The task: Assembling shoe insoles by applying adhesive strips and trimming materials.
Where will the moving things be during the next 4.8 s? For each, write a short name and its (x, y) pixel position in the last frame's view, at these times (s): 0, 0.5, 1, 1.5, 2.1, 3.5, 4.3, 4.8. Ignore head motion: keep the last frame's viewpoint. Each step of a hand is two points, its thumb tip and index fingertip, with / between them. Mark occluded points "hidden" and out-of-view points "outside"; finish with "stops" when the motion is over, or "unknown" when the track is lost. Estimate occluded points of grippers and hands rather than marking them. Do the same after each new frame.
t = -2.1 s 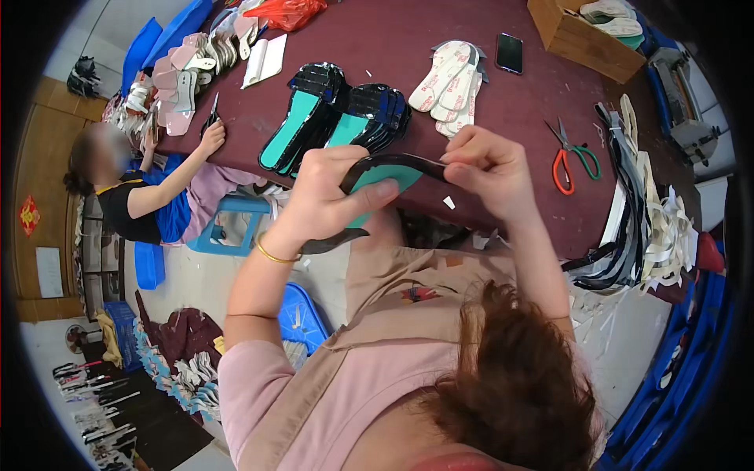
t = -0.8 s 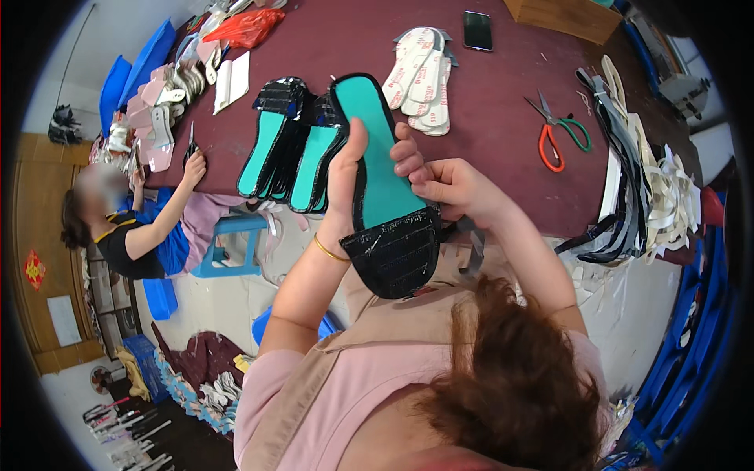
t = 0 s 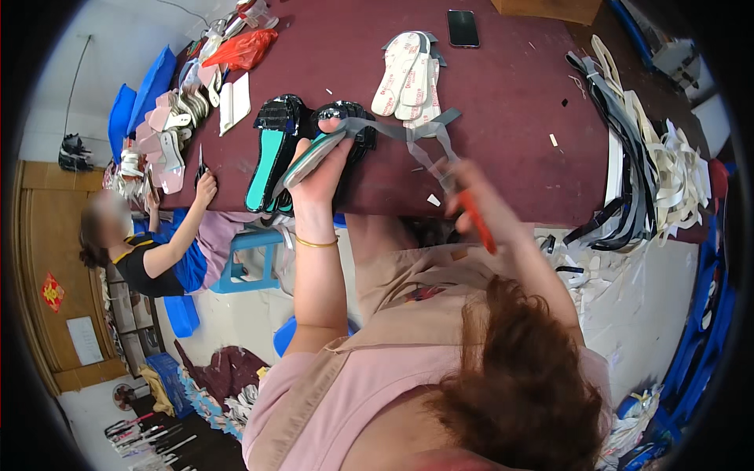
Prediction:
teal insole with black toe cover: (316, 158) (329, 170) (357, 157) (395, 184) (394, 174) (327, 154) stops
scissors with red and green handles: (465, 206) (491, 141) (548, 88) stops
black and grey edging strip: (418, 135) (431, 151) (430, 153) (430, 153) hidden hidden hidden hidden
bundle of black and grey strips: (631, 165) (631, 165) (631, 165) (631, 165) (631, 165) (637, 159) (667, 265) (651, 181)
black and grey edging strip: hidden hidden hidden hidden hidden hidden (467, 283) (383, 265)
left hand: (305, 136)/(315, 126) (299, 145)/(321, 130) (351, 135)/(361, 115) (296, 99)/(365, 79) (364, 219)/(361, 192) (509, 192)/(515, 177) (384, 252)/(388, 258) (271, 276)/(275, 256)
right hand: (456, 171)/(442, 171) (471, 119)/(477, 113) (440, 145)/(438, 152) (415, 198)/(423, 225) (406, 190)/(406, 162) (640, 114)/(646, 110) unknown

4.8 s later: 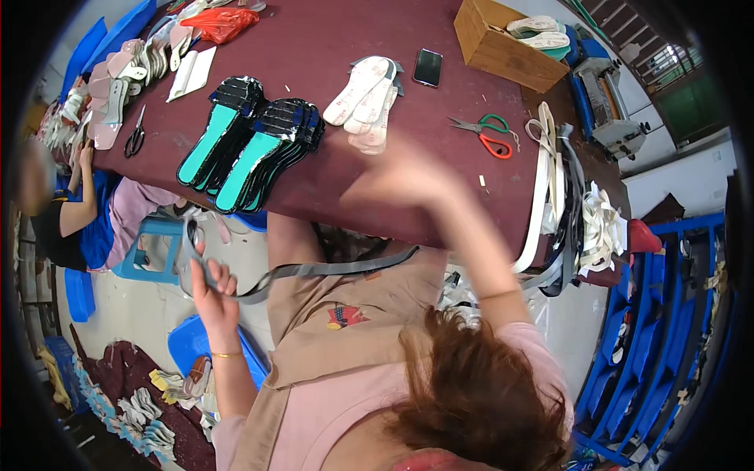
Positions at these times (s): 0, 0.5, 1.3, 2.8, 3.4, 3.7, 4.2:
scissors with red and green handles: (483, 132) (483, 132) (410, 249) (476, 117) stops
black and grey edging strip: (300, 270) (299, 300) (328, 173) (244, 279) (288, 215) (270, 249) (406, 245)
left hand: (185, 263)/(192, 242) (214, 291)/(200, 281) (319, 202)/(330, 215) (208, 242)/(212, 235) (278, 221)/(282, 220) (234, 228)/(255, 236) (284, 274)/(263, 253)
right hand: (374, 186)/(365, 143) (359, 289)/(356, 280) (399, 252)/(391, 213) (270, 288)/(262, 273) (304, 218)/(294, 203) (286, 234)/(274, 221) (518, 152)/(514, 150)

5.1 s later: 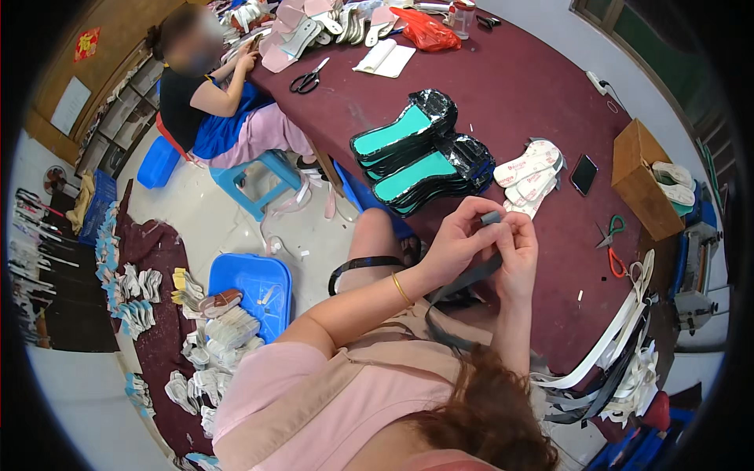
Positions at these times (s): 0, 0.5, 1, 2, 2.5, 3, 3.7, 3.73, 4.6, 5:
teal insole with black toe cover: (527, 162) (527, 162) (527, 162) (539, 164) (536, 107) (522, 211) (503, 220) (502, 220) (523, 173) (529, 182)
black and grey edging strip: (471, 273) (556, 312) (526, 348) (490, 271) (509, 241) (531, 263) (522, 216) (522, 216) (529, 174) (531, 212)
left hand: (498, 225)/(500, 208) (498, 292)/(498, 280) (441, 211)/(466, 210) (532, 179)/(518, 147) (534, 90)/(536, 75) (510, 206)/(510, 180) (499, 213)/(501, 191) (499, 207)/(499, 187) (509, 183)/(516, 188) (496, 156)/(521, 175)
right hand: (504, 225)/(501, 223) (625, 338)/(626, 331) unknown

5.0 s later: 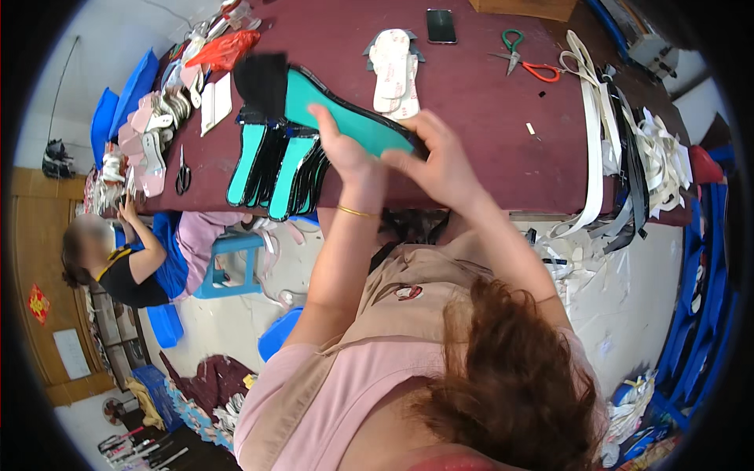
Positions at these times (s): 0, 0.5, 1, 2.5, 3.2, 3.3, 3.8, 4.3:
teal insole with black toe cover: (330, 112) (423, 142) (419, 150) (392, 116) (343, 148) (349, 147) (346, 152) (347, 174)
scissors with red and green handles: (520, 59) (520, 59) (520, 59) (520, 59) (520, 59) (520, 59) (468, 207) (436, 185)
black and grey edging strip: (383, 120) (483, 110) (421, 98) (444, 206) (408, 169) (416, 172) (397, 151) (396, 147)
left hand: (309, 110)/(348, 99) (434, 150)/(408, 133) (387, 78)/(408, 81) (333, 77)/(406, 94) (313, 134)/(334, 127) (317, 128)/(337, 123) (324, 139)/(342, 130) (314, 156)/(334, 146)
right hand: (389, 156)/(397, 131) (518, 115)/(522, 109) (444, 118)/(445, 118) (418, 156)/(415, 160) (484, 126)/(502, 108) (492, 132)/(501, 103) (441, 235)/(437, 179) (410, 173)/(425, 167)

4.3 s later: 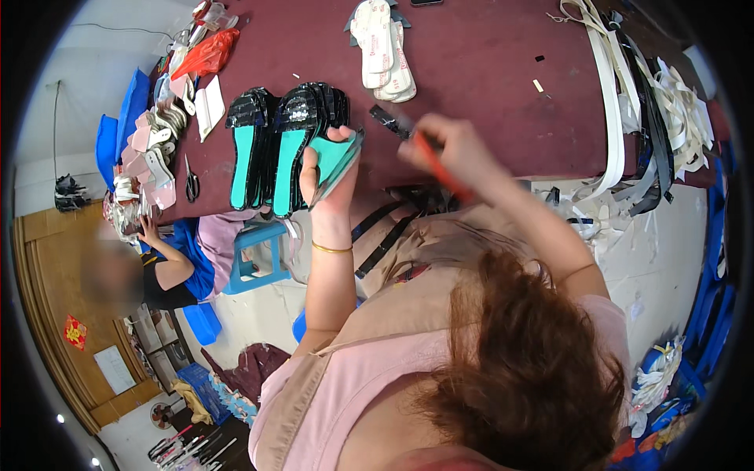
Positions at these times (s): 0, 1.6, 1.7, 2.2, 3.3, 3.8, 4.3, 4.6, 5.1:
teal insole with black toe cover: (336, 165) (363, 106) (361, 124) (350, 130) (278, 153) stops
teal insole with black toe cover: (375, 41) hidden hidden hidden (382, 37) (372, 22) outside (248, 38) (312, 80)
scissors with red and green handles: (434, 162) (515, 31) stops
black and grey edging strip: (392, 124) hidden hidden hidden (445, 153) (445, 153) (445, 153) (445, 127) (425, 169)
left hand: (306, 148)/(325, 134) (377, 157)/(393, 149) (343, 122)/(386, 113) (356, 155)/(400, 153) (406, 57)/(374, 37) (348, 55)/(348, 50) (301, 4)/outside (261, 32)/(277, 17) (273, 42)/(305, 17)
right hand: (406, 152)/(423, 142) (416, 66)/(386, 97) (400, 82)/(382, 101) (381, 76)/(363, 91) (395, 103)/(386, 90) (395, 98)/(386, 82) (390, 98)/(384, 85) (411, 68)/(407, 64) (529, 78)/(515, 52)

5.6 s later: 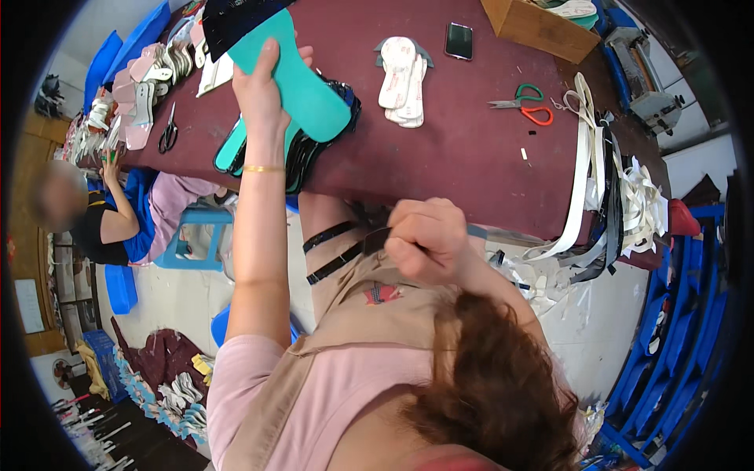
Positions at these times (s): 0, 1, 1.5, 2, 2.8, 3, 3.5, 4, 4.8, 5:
teal insole with black toe cover: (277, 61) (434, 137) (423, 130) (435, 119) (424, 59) (408, 52) (431, 140) (389, 157) (377, 151) (327, 138)
black and grey edging strip: (383, 233) (483, 175) (461, 149) (466, 119) (457, 79) (464, 118) (493, 127) (402, 99) (454, 212) (427, 168)
left hand: (276, 42)/(281, 31) (448, 128)/(439, 113) (433, 113)/(420, 96) (444, 94)/(440, 94) (445, 60)/(460, 67) (404, 41)/(432, 56) (423, 154)/(413, 128) (359, 67)/(392, 69) (363, 70)/(407, 103) (301, 85)/(328, 92)
right hand: (388, 240)/(404, 240) (500, 118)/(484, 109) (465, 125)/(460, 125) (462, 142)/(461, 144) (463, 113)/(471, 125) (465, 157)/(472, 152) (482, 122)/(491, 97) (405, 121)/(407, 125) (402, 166)/(396, 171) (497, 103)/(496, 99)

